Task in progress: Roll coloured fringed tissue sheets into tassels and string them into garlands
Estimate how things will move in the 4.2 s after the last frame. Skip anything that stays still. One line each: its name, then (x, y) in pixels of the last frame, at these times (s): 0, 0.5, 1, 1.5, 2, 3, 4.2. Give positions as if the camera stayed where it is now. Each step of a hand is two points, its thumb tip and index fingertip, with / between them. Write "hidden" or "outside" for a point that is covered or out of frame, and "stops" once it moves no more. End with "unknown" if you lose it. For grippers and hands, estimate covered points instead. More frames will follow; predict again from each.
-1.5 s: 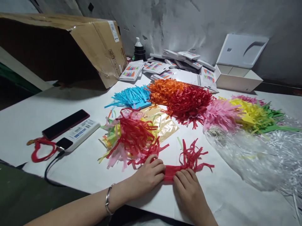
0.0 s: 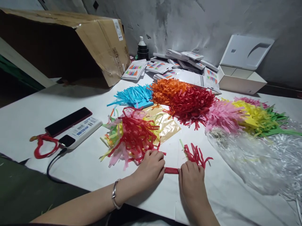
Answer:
red fringed tissue sheet: (172, 170) (171, 171) (174, 176) (174, 175) (178, 176) (203, 172) (240, 163)
left hand: (164, 166)/(162, 169) (168, 171)/(165, 175) (167, 171)/(165, 174) (168, 171)/(166, 174) (176, 177)/(172, 183) (209, 176)/(205, 177) (258, 150)/(252, 149)
right hand: (183, 169)/(180, 173) (175, 174)/(170, 175) (183, 182)/(178, 181) (183, 177)/(179, 181) (182, 182)/(177, 178) (212, 181)/(213, 163) (252, 167)/(239, 165)

